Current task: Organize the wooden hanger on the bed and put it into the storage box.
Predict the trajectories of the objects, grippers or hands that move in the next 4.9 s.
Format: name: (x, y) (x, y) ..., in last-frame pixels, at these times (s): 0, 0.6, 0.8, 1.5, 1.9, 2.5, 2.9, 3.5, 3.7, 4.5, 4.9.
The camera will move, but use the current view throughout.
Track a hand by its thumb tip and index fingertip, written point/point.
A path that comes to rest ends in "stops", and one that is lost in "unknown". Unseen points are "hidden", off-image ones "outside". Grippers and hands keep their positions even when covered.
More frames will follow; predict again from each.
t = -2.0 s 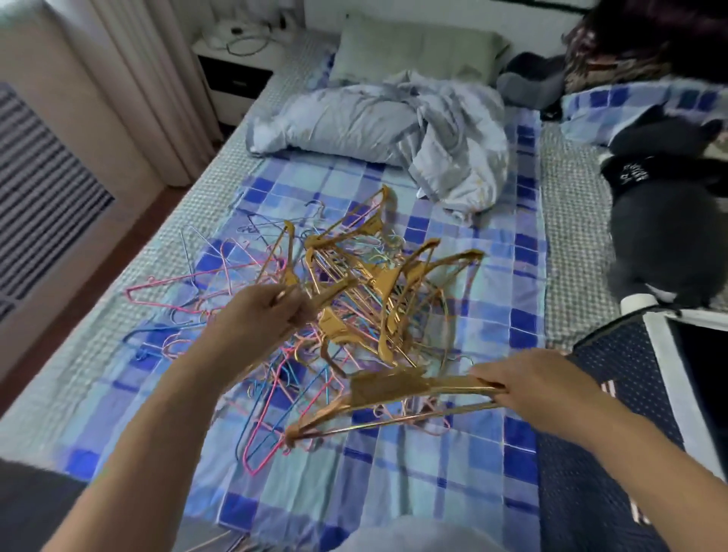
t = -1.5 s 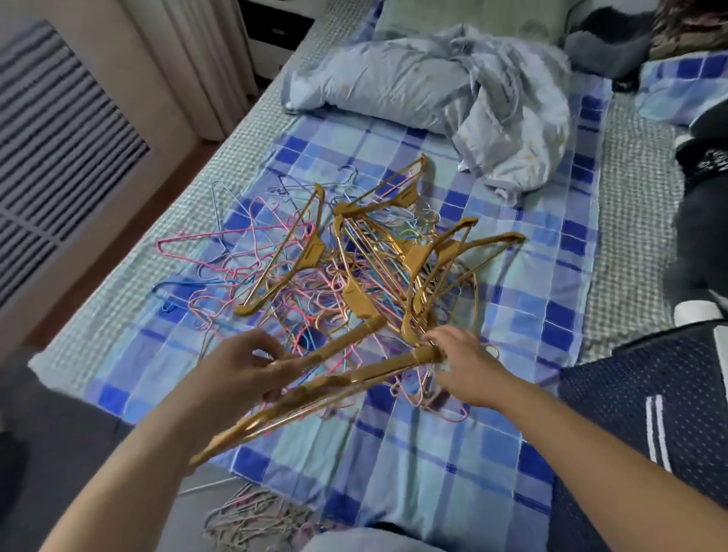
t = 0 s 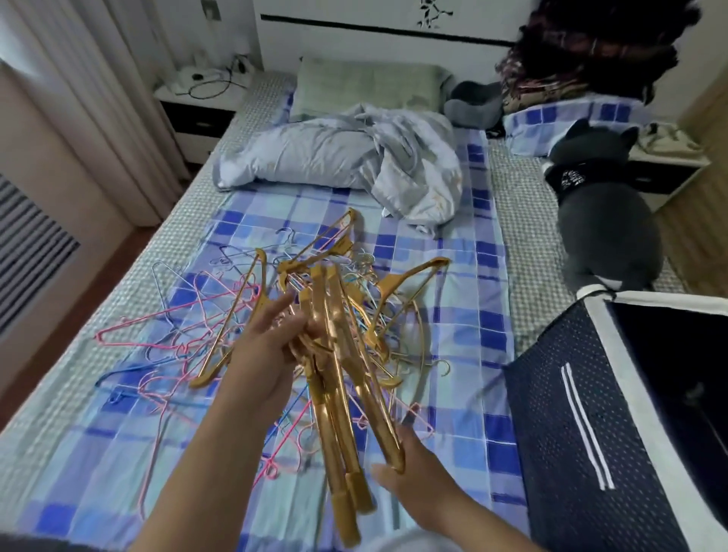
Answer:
bunch of gold hangers: (341, 381) (219, 419) (206, 409) (212, 413) (201, 435) (224, 404) (467, 358) outside outside outside outside
pair of gold hangers: (392, 290) (374, 289) (379, 287) (312, 301) (309, 332) (322, 268) (507, 222) outside outside outside outside
left hand: (303, 315)/(299, 296) (198, 371)/(208, 357) (183, 383)/(192, 368) (175, 390)/(183, 376) (169, 417)/(177, 401) (231, 315)/(240, 323) (407, 231)/(455, 246) outside outside outside outside
right hand: (368, 468)/(371, 442) (367, 331)/(370, 336) (362, 318)/(382, 308) (370, 352)/(354, 337) (360, 379)/(351, 366) (391, 339)/(396, 334) (538, 349)/(550, 343) outside outside outside outside

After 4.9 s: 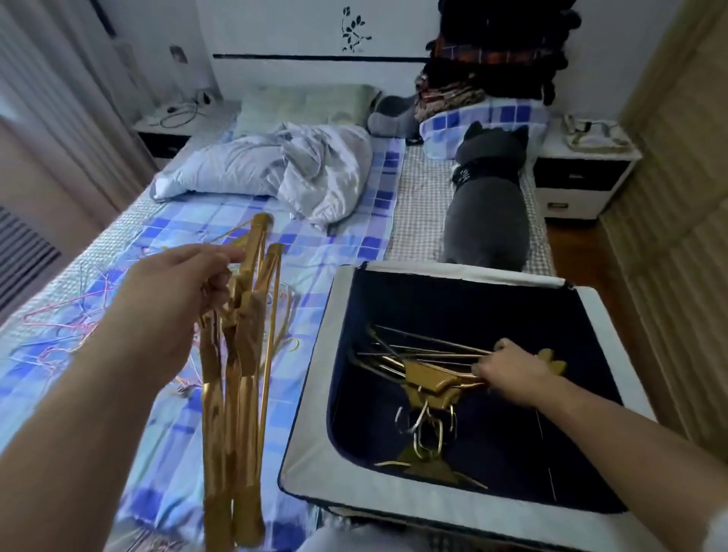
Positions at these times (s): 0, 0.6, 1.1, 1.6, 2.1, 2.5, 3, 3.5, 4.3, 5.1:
bunch of gold hangers: (237, 364) (263, 356) (268, 362) (272, 364) (283, 370) (280, 379) (271, 380) (250, 356) (400, 218) (491, 351)
pair of gold hangers: (438, 376) (443, 381) (444, 383) (449, 390) (457, 398) (459, 391) (449, 373) (440, 367) (451, 363) (451, 363)
left hand: (223, 257)/(245, 255) (233, 287)/(248, 279) (236, 300)/(253, 292) (237, 302)/(254, 294) (250, 310)/(271, 305) (247, 317)/(267, 312) (238, 325)/(256, 319) (217, 280)/(238, 274) (562, 143)/(560, 103) (339, 341)/(357, 335)
right hand: (491, 386)/(482, 383) (465, 384)/(464, 360) (436, 412)/(428, 386) (452, 423)/(438, 391) (476, 432)/(445, 390) (469, 423)/(449, 398) (446, 396)/(438, 362) (415, 362)/(417, 353) (437, 262)/(448, 240) (491, 368)/(508, 342)

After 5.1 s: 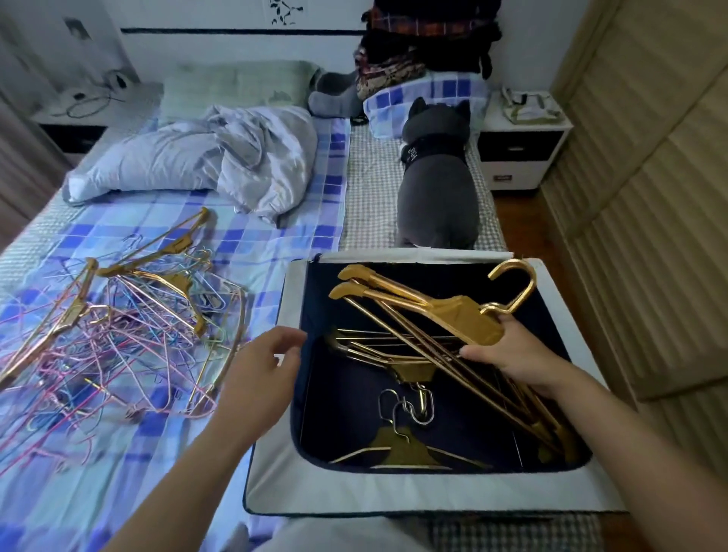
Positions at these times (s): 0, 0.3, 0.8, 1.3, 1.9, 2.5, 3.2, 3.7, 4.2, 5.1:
bunch of gold hangers: (455, 336) (444, 359) (435, 385) (421, 388) (424, 377) (395, 280) (159, 276) (317, 300) (179, 300) (359, 315)
gold hanger: hidden hidden hidden (483, 325) (472, 303) (551, 226) (449, 234) (392, 279) (448, 262) (321, 284)
left hand: (295, 349)/(313, 340) (370, 379)/(372, 329) (400, 407)/(411, 360) (376, 403)/(383, 372) (408, 400)/(404, 379) (364, 306)/(352, 300) (235, 224)/(246, 230) (376, 304)/(384, 264) (245, 284)/(257, 265) (356, 308)/(366, 288)
right hand: (456, 354)/(471, 324) (450, 385)/(455, 338) (434, 412)/(431, 358) (487, 337)/(481, 325) (481, 310)/(479, 300) (535, 247)/(530, 243) (423, 228)/(417, 199) (356, 239)/(342, 250) (452, 248)/(443, 259) (326, 246)/(317, 245)

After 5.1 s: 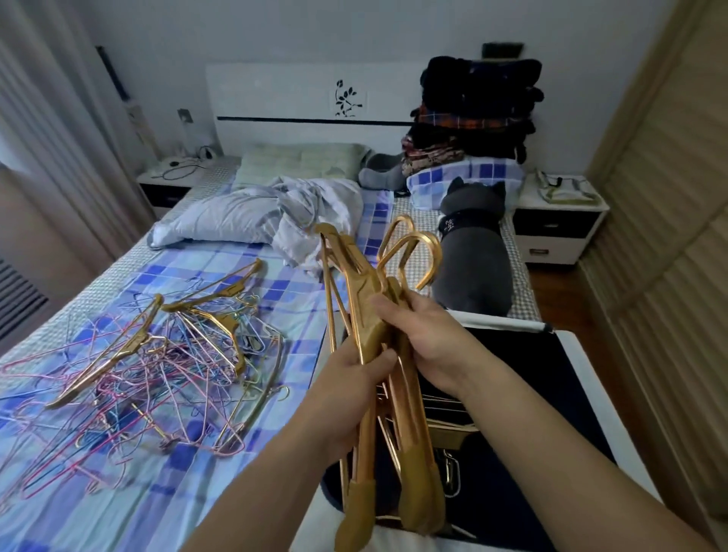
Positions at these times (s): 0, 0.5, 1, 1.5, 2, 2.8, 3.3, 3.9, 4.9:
bunch of gold hangers: (398, 353) (408, 345) (450, 434) (419, 515) (416, 515) (430, 495) (430, 495) (426, 494) (436, 528)
gold hanger: (364, 330) (323, 346) (263, 360) (265, 391) (280, 392) (513, 353) (457, 402) (442, 406) (458, 397)
left hand: (392, 354)/(402, 338) (352, 346)/(360, 334) (292, 353)/(295, 340) (288, 375)/(292, 363) (303, 374)/(308, 366) (406, 391)/(416, 386) (370, 423)/(382, 419) (393, 493)/(379, 460) (397, 533)/(412, 495)
right hand: (372, 298)/(363, 298) (397, 341)/(395, 322) (464, 457)/(446, 421) (425, 522)/(426, 510) (427, 518)/(432, 523) (499, 346)/(492, 336) (459, 400)/(442, 381) (456, 415)/(443, 395) (458, 393)/(458, 397)

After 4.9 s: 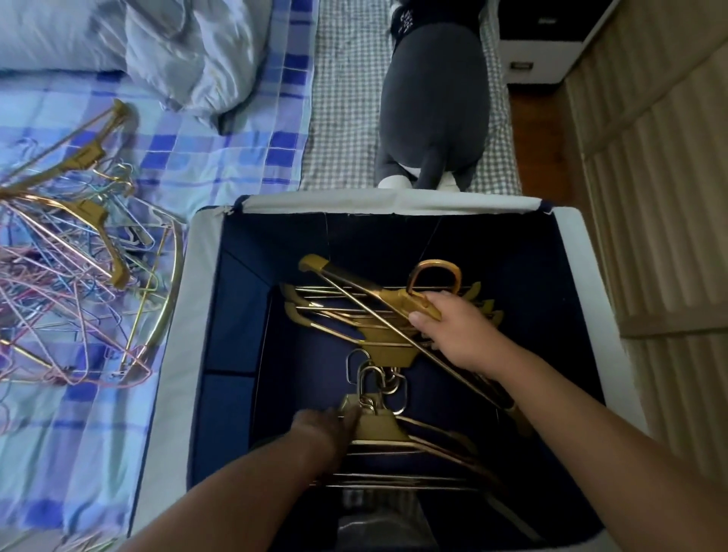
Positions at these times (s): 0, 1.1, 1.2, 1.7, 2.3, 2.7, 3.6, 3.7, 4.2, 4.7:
bunch of gold hangers: (381, 438) (370, 438) (370, 438) (370, 438) (370, 438) (370, 438) (375, 419) (379, 418) (377, 432) (380, 432)
gold hanger: (407, 316) (372, 392) (379, 433) (391, 375) (384, 330) (385, 313) stops
pair of gold hangers: (387, 330) (387, 330) (387, 330) (387, 330) (387, 330) (387, 330) (387, 318) stops
left hand: (337, 457)/(355, 407) (334, 388)/(364, 354) (343, 396)/(378, 379) (338, 359)/(359, 329) (204, 396)/(179, 346) (213, 404)/(189, 347) (347, 427)/(343, 396) (355, 422)/(354, 385) (380, 425)/(372, 400) (374, 434)/(361, 402)
right hand: (408, 310)/(407, 316) (405, 386)/(398, 361) (393, 446)/(376, 376) (374, 372)/(387, 354) (347, 345)/(353, 296) (362, 337)/(357, 292) (390, 366)/(406, 351) (385, 371)/(395, 375) (393, 363)/(391, 366) (388, 349)/(396, 358)

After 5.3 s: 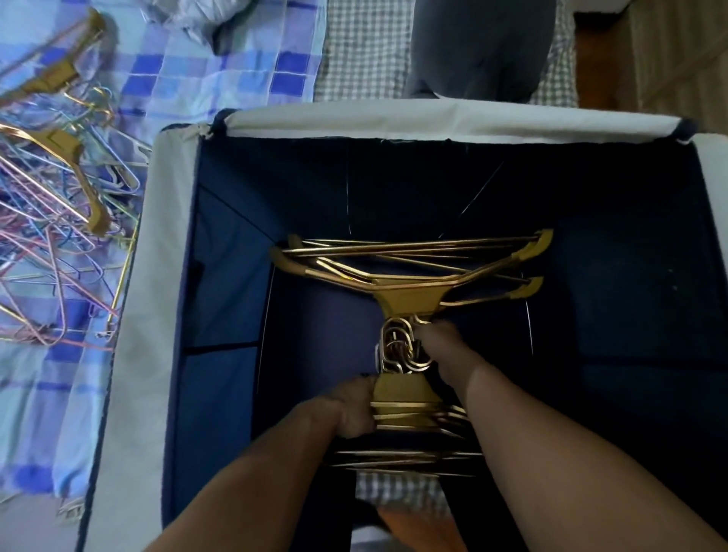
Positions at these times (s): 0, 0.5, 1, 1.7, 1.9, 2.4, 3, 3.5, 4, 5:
bunch of gold hangers: (404, 415) (410, 424) (410, 434) (412, 412) (419, 421) (417, 424) (414, 423) (409, 421) (409, 421) hidden
gold hanger: (409, 282) (418, 306) (408, 307) (405, 275) (409, 280) (408, 280) (405, 277) (406, 280) (407, 282) hidden
pair of gold hangers: (412, 285) (415, 300) (410, 305) (408, 278) (413, 285) (410, 285) (407, 282) (408, 284) (408, 290) hidden
left hand: (374, 425)/(385, 394) (367, 443)/(369, 389) (383, 452)/(374, 454) (394, 386)/(383, 343) (382, 415)/(381, 384) (395, 407)/(389, 343) (381, 421)/(389, 391) (367, 359)/(366, 342) (394, 353)/(401, 350) outside
right hand: (410, 332)/(408, 331) (426, 365)/(426, 361) (429, 304)/(423, 308) (450, 264)/(436, 274) (462, 265)/(453, 272) (403, 307)/(425, 293) (412, 317)/(410, 337) (404, 323)/(395, 331) (420, 311)/(423, 310) outside

